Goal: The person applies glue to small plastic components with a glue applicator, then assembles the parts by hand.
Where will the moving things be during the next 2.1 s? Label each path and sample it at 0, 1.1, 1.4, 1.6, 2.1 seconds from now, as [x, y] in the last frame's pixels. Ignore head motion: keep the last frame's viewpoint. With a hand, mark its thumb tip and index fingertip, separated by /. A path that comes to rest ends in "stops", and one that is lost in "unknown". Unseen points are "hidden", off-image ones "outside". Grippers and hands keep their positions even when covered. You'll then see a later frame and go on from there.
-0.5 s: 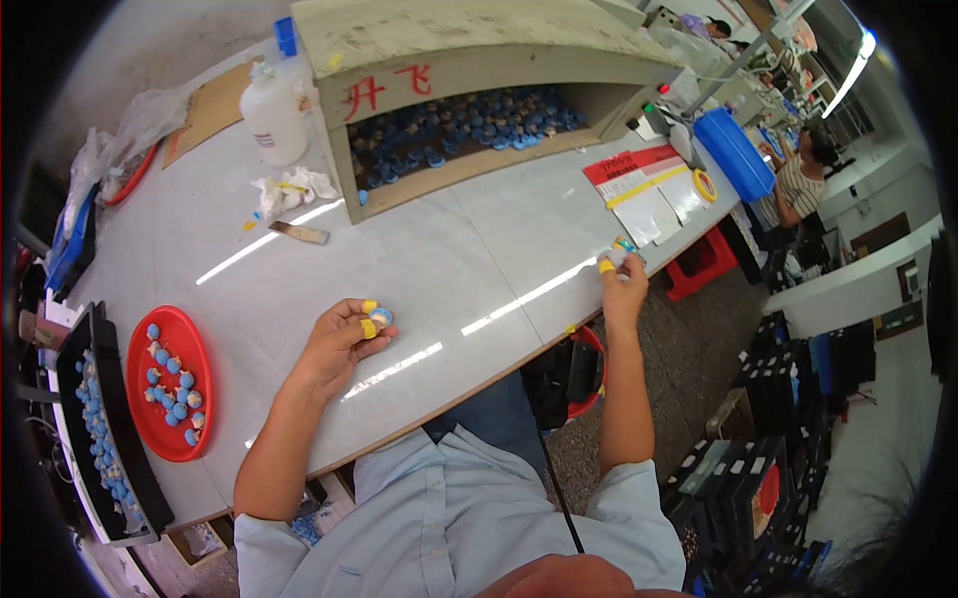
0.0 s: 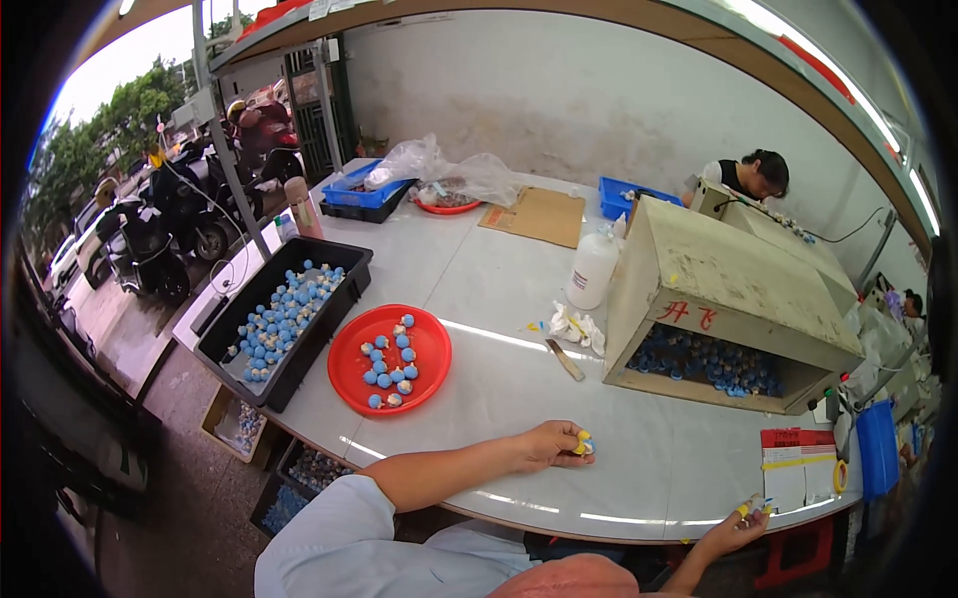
right hand: [747, 508]/[768, 510] [786, 546]/[717, 463] [783, 549]/[729, 449] [695, 422]/[697, 395] [671, 376]/[685, 373]

